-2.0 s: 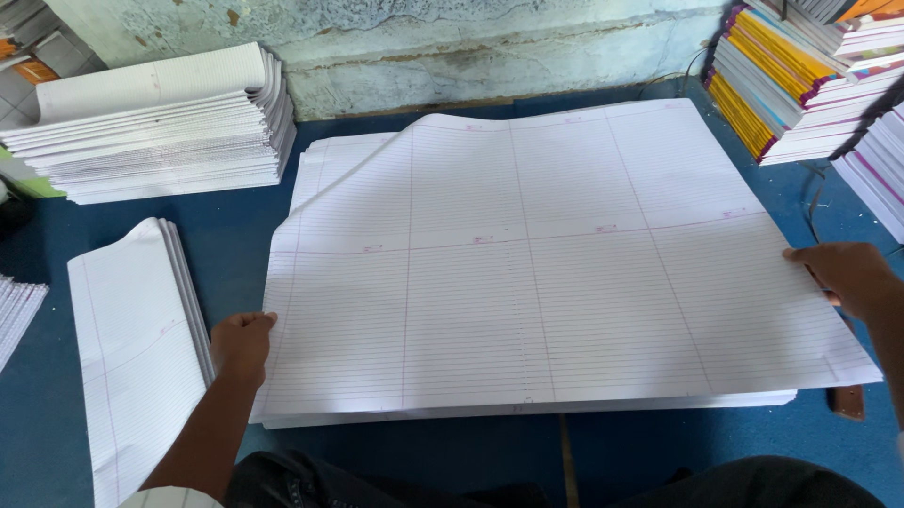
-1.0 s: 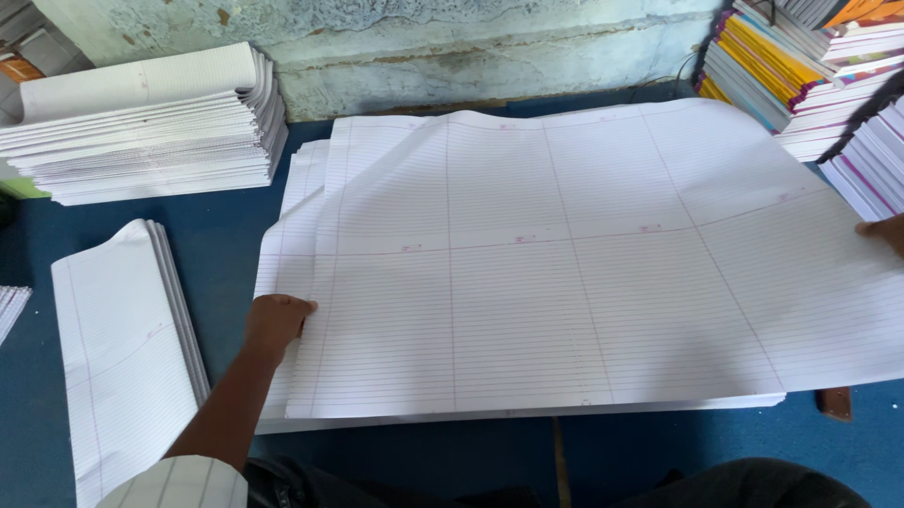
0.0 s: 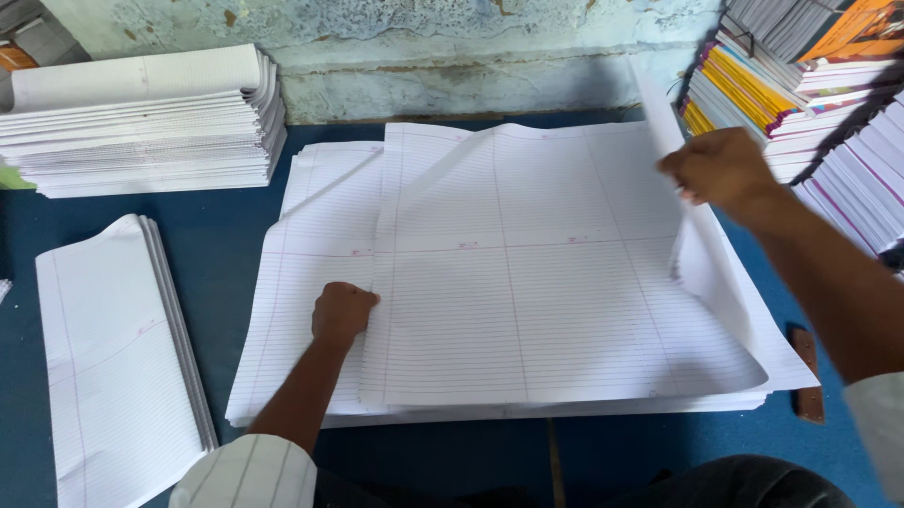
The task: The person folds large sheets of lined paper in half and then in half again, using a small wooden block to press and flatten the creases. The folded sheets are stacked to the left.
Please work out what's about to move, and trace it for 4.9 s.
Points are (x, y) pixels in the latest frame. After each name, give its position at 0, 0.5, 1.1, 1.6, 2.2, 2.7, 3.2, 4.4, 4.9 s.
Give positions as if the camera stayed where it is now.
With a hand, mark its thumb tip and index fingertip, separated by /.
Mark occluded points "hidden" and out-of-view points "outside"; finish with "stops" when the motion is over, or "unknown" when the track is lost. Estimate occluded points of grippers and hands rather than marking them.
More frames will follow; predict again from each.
large lined paper sheets: (565, 254) (529, 254) (528, 252) (524, 258) (520, 256) (506, 256) stops
left hand: (378, 297)/(368, 305) (381, 302)/(371, 311) (401, 292)/(406, 280) (423, 275)/(407, 286) (410, 281)/(398, 283) (389, 278)/(382, 283) (386, 280)/(380, 286) (380, 279)/(377, 279) (381, 281)/(381, 257)
right hand: (662, 164)/(671, 173) (527, 238)/(535, 244) (449, 275)/(461, 285) (413, 285)/(424, 295) (513, 250)/(515, 251) (584, 256)/(613, 234) (580, 260)/(612, 236) (587, 265)/(597, 228) (580, 271)/(576, 247)

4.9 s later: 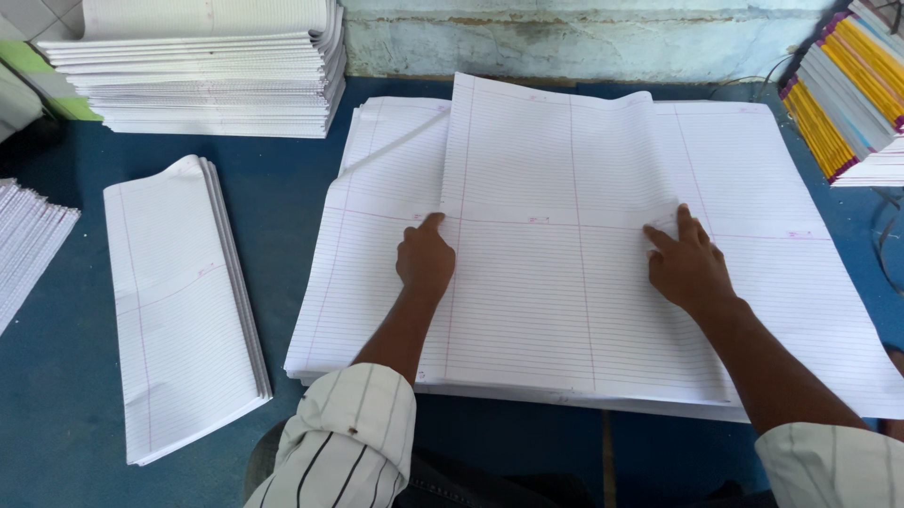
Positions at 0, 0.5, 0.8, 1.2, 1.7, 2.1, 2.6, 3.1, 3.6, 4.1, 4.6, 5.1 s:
small brown wooden block: (896, 381) (896, 381) (896, 381) (896, 381) (896, 381) (896, 381) (899, 407) (860, 253) (691, 242) (687, 306) (690, 248) (666, 181)
left hand: (436, 245)/(437, 221) (501, 267)/(457, 250) (504, 269)/(473, 225) (499, 271)/(490, 219) (496, 271)/(490, 219) (494, 271)/(501, 209) (526, 278)/(501, 211) (530, 286)/(530, 216) (532, 278)/(574, 228) (549, 286)/(574, 235) (567, 297)/(573, 225) (567, 295)/(570, 215)
right hand: (651, 255)/(648, 229) (651, 253)/(643, 231) (651, 247)/(643, 230) (744, 234)/(738, 223) (881, 317)/(895, 304) (877, 395)/(903, 395) (878, 397)/(888, 402) (863, 270)/(867, 248) (707, 256)/(679, 219) (697, 319)/(672, 287) (702, 260)/(685, 234) (673, 192)/(667, 168)

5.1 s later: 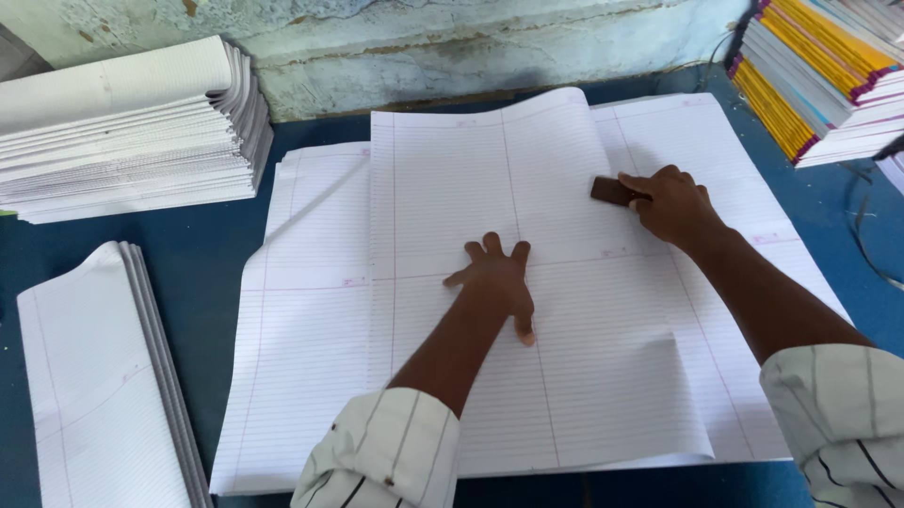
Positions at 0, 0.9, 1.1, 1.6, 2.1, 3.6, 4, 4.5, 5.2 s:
small brown wooden block: (621, 193) (600, 127) (596, 122) (599, 150) (624, 199) (682, 344) (704, 391) (715, 419) (703, 374)
left hand: (526, 342)/(521, 247) (523, 346)/(516, 248) (523, 347)/(515, 247) (524, 347)/(518, 246) (528, 341)/(508, 264) (525, 322)/(536, 291) stops
right hand: (630, 204)/(621, 179) (598, 138)/(604, 114) (595, 134)/(605, 110) (602, 160)/(597, 138) (629, 210)/(616, 187) (693, 351)/(662, 319) (721, 397)/(673, 363) (736, 423)/(678, 392) (721, 381)/(686, 347)

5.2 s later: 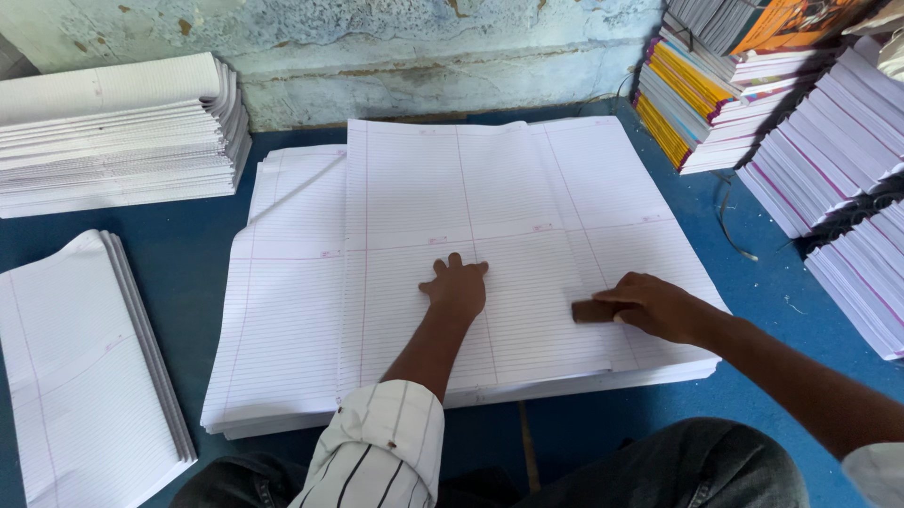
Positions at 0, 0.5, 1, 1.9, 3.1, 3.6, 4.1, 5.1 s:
large lined paper sheets: (468, 246) (466, 247) (465, 245) (466, 246) (506, 239) (517, 242) (487, 242) (483, 245)
small brown wooden block: (603, 310) (619, 260) (647, 254) (653, 268) stops
left hand: (475, 285)/(483, 265) (475, 286)/(481, 265) (472, 286)/(478, 265) (362, 288)/(337, 284) (398, 281)/(395, 269) (408, 279)/(411, 271) stops
right hand: (618, 319)/(594, 298) (619, 269)/(624, 253) (641, 264)/(653, 253) (560, 264)/(577, 256) (576, 227)/(578, 210) (578, 229)/(584, 237) (492, 266)/(508, 265) (508, 252)/(529, 224)

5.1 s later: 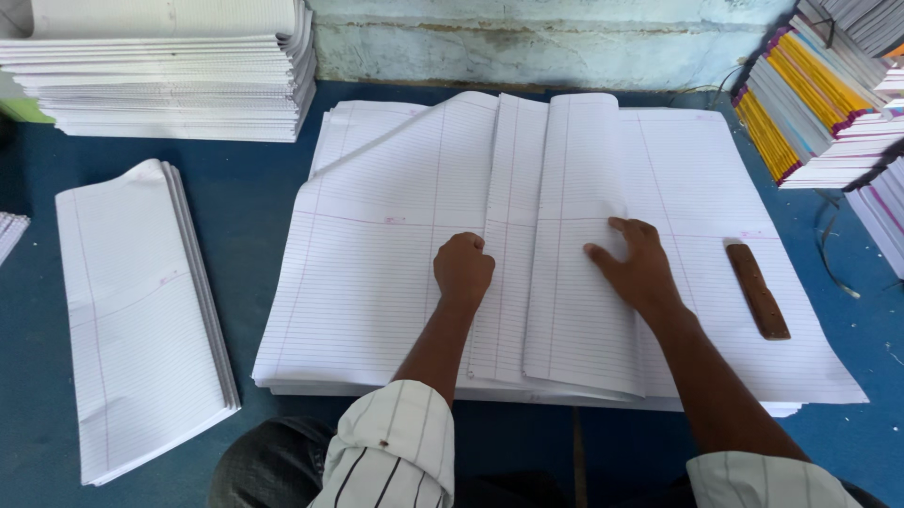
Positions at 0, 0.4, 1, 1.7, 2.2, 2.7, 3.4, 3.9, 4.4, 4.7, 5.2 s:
left hand: (479, 260)/(479, 248) (479, 260)/(478, 246) (501, 257)/(480, 251) (490, 255)/(480, 252) (485, 256)/(482, 251) (491, 248)/(483, 255) (488, 249)/(480, 253) (476, 252)/(476, 256) (498, 247)/(497, 247) (509, 259)/(501, 241) (525, 281)/(503, 222)
right hand: (590, 249)/(616, 222) (603, 246)/(605, 217) (576, 251)/(601, 212) (573, 242)/(596, 211) (567, 248)/(592, 215) (560, 256)/(584, 219) (560, 256)/(584, 221) (560, 258)/(578, 223) (560, 258)/(572, 226) (561, 257)/(576, 225) (660, 238)/(670, 221)

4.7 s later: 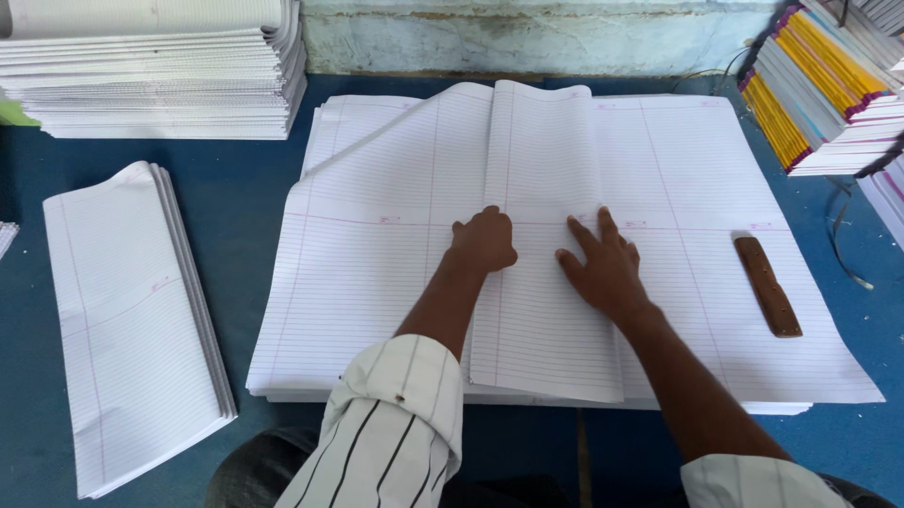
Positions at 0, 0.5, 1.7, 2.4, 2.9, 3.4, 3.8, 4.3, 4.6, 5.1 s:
small brown wooden block: (767, 285) hidden (677, 235) (595, 250) (595, 220) (589, 174) (585, 149) (584, 124) stops
left hand: (506, 256)/(498, 238) (523, 279)/(499, 219) (520, 278)/(504, 223) (524, 280)/(506, 218) (520, 281)/(524, 211) stops
right hand: (559, 254)/(575, 221) (662, 232)/(671, 214) (673, 247)/(676, 233) (598, 262)/(586, 235) (599, 233)/(592, 209) (593, 187)/(589, 164) (590, 163)/(586, 140) (585, 139)/(590, 116) (585, 130)/(594, 110) (586, 137)/(592, 117)

